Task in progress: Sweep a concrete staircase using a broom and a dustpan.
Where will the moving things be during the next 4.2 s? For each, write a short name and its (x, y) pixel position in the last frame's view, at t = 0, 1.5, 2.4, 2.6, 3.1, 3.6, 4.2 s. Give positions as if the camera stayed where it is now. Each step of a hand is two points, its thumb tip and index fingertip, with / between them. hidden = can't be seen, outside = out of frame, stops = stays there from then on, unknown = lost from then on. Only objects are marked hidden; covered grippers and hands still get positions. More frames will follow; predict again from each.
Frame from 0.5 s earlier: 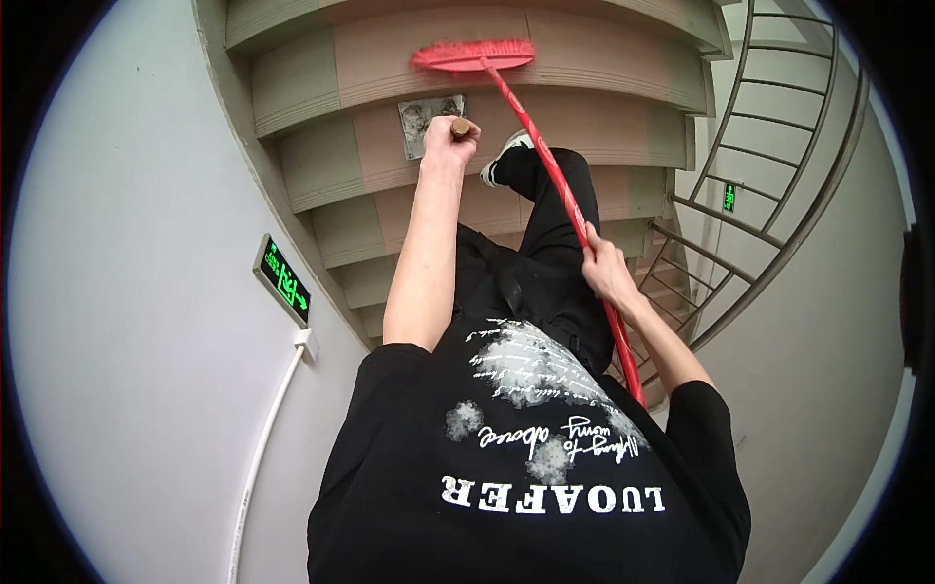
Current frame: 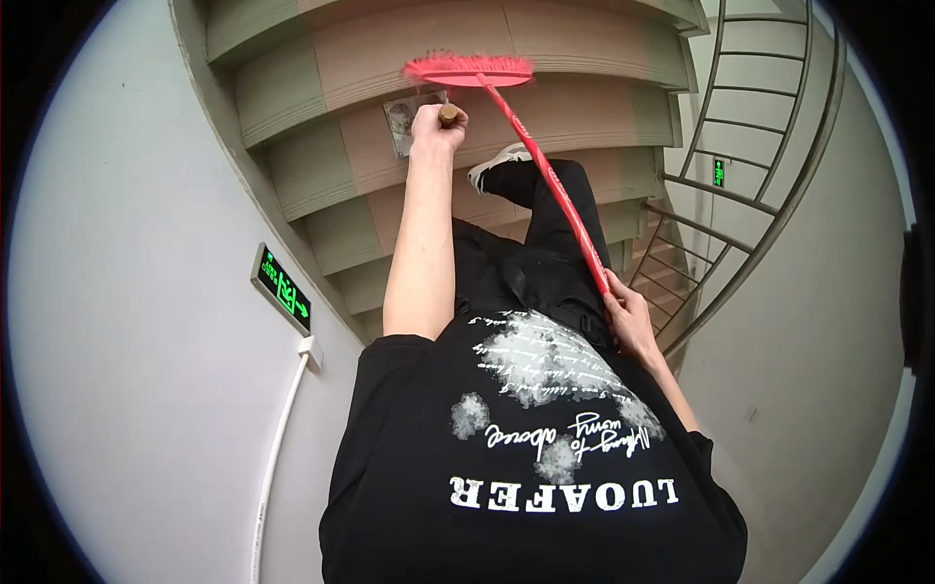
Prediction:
red broom: (535, 152) (790, 119) (746, 100) (695, 89) (428, 53) outside (207, 159)
metal dustpan with red handle: (411, 120) (742, 77) (724, 39) (655, 14) (221, 182) (195, 211) (183, 274)
left hand: (430, 107)/(419, 107) (744, 64)/(739, 64) (752, 114)/(748, 112) (688, 131)/(682, 128) (244, 341)/(240, 339) (233, 370)/(230, 369) (221, 384)/(220, 380)
right hand: (605, 301)/(603, 276) (782, 110)/(779, 112) (737, 98)/(735, 102) (678, 83)/(681, 91) (419, 24)/(439, 37) outside (269, 197)/(277, 167)

